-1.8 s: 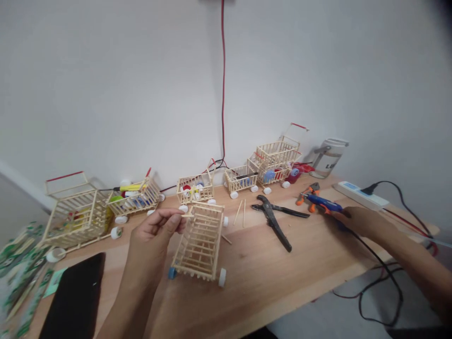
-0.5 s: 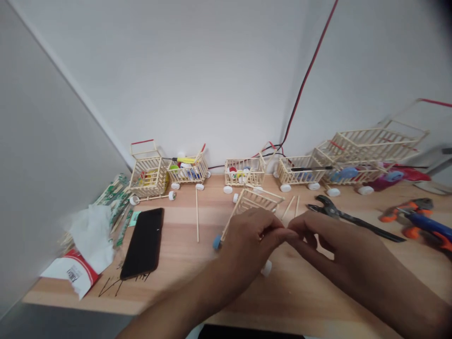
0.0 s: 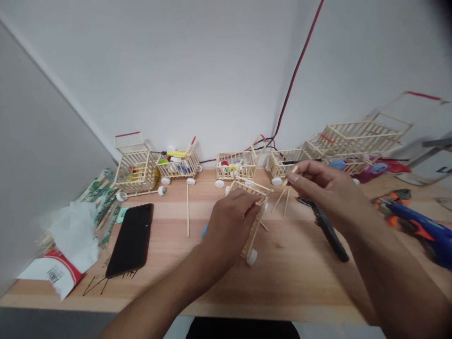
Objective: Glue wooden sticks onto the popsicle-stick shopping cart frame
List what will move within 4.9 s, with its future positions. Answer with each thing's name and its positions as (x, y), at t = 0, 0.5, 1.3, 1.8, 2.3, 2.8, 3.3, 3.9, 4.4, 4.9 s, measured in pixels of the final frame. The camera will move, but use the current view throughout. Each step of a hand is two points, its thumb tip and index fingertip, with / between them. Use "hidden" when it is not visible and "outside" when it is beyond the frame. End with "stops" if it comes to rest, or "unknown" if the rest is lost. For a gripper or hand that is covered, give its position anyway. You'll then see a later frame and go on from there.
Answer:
short wooden stick: (288, 182) (277, 184) stops
left hand: (257, 206)/(265, 204) (261, 211)/(265, 215) (263, 213)/(266, 216) (261, 216)/(265, 216) (260, 215)/(266, 212) (259, 216)/(268, 209) (260, 218)/(269, 209) (262, 216)/(271, 216) stops
right hand: (283, 178)/(289, 181) (277, 180)/(282, 184) (276, 181)/(280, 186) (275, 181)/(280, 186) (276, 181)/(281, 185) (276, 182)/(281, 186) stops

